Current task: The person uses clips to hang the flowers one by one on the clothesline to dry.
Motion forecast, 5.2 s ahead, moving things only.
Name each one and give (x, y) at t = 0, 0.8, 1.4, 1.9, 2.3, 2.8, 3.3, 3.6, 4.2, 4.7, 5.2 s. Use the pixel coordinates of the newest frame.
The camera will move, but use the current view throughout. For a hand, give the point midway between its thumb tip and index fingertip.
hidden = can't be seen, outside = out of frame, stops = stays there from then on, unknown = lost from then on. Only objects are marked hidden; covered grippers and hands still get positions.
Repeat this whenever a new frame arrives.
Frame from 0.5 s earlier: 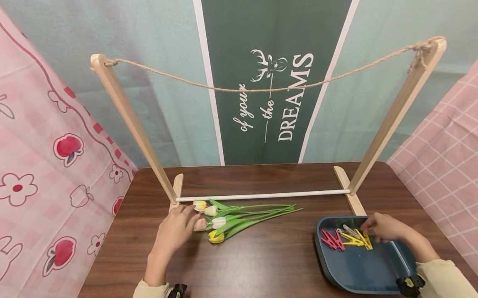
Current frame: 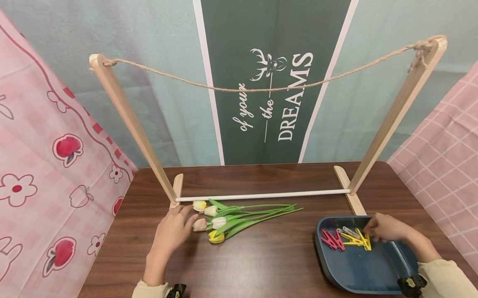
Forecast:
yellow clothespin: (365, 236) (364, 229) (333, 208) (297, 204) (280, 205) (273, 205) (270, 203) (267, 203) (266, 199) (286, 189) (296, 192)
left hand: (198, 213) (202, 212) (225, 212) (263, 217) (278, 218) (276, 220) (270, 214) (265, 214) (263, 206) (234, 193) (253, 210)

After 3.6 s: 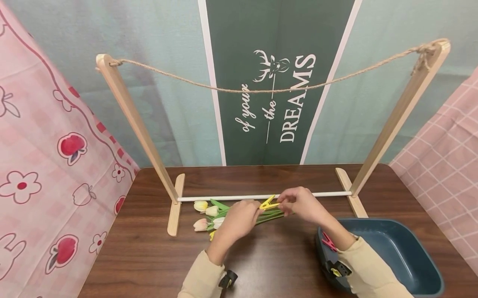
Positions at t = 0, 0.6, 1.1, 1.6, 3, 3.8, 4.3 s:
yellow clothespin: (268, 204) (268, 200) (288, 190) (298, 193) (305, 195) stops
white tulip: (220, 223) (220, 223) (220, 223) (220, 223) (250, 209) (224, 179) (218, 154)
left hand: (267, 215) (264, 207) (235, 194) (255, 211) (249, 213) (226, 183) (223, 158)
right hand: (284, 206) (283, 203) (303, 193) (315, 195) (322, 197) stops

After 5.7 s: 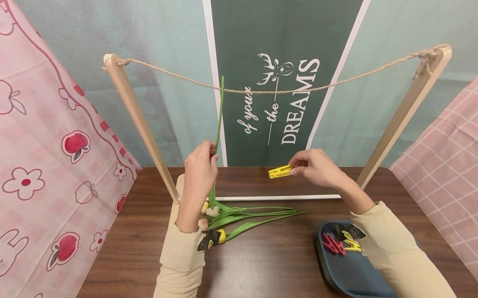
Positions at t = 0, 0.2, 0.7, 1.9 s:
yellow clothespin: (280, 171) (276, 167) (267, 151) (248, 107)
right hand: (297, 171) (293, 166) (284, 148) (266, 105)

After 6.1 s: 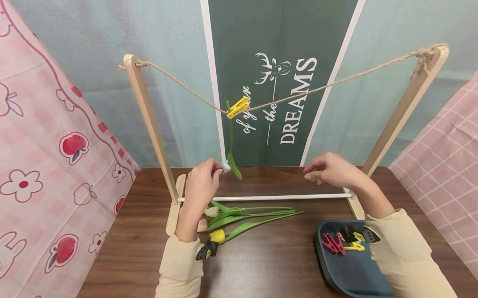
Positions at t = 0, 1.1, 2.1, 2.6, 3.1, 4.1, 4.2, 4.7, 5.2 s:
yellow clothespin: (354, 246) (354, 246) (354, 246) (354, 246) (354, 246) (353, 245) (354, 245) (355, 245) (342, 220)
left hand: (224, 170) (230, 183) (236, 200) (236, 208) (236, 210) (238, 215) (238, 216) (234, 216) (245, 213)
right hand: (312, 177) (354, 212) (370, 241) (370, 244) (372, 247) (372, 254) (372, 253) (377, 253) (361, 231)

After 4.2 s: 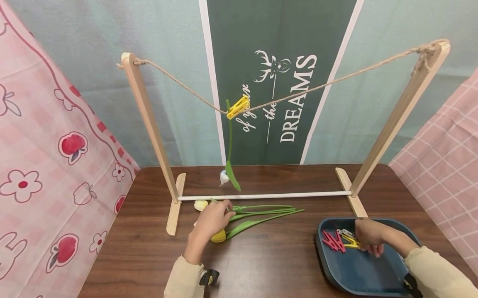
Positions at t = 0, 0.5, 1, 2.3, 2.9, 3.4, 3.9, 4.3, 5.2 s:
yellow clothespin: (353, 243) (355, 244) (342, 219) (279, 214) (276, 219) (274, 224) (274, 214) (270, 208) (266, 205)
left hand: (238, 215) (234, 215) (245, 212) (274, 218) (272, 219) (271, 219) (269, 212) stops
right hand: (372, 252) (376, 251) (361, 230) (295, 222) (278, 213) (278, 216) (283, 207) (281, 203) (279, 203)

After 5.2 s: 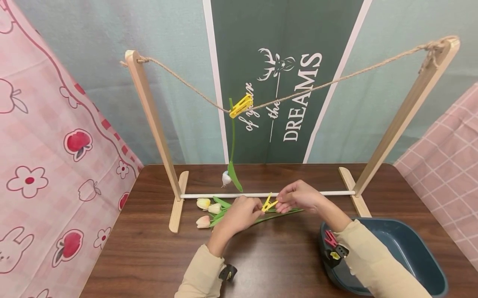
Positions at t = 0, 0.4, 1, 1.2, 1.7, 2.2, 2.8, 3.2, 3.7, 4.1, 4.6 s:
yellow clothespin: (269, 204) (268, 203) (273, 196) (282, 192) (292, 195) (297, 197) (307, 194) stops
cream tulip: (226, 207) (226, 207) (226, 207) (226, 207) (226, 207) (253, 204) (253, 198) (248, 189) (246, 174) (245, 153) (245, 143)
left hand: (268, 214) (265, 211) (259, 201) (255, 202) (260, 206) (254, 207) (252, 201) (250, 190) (251, 176) (250, 158) (249, 151)
right hand: (282, 203) (282, 205) (287, 199) (297, 196) (307, 198) (312, 200) (323, 198) stops

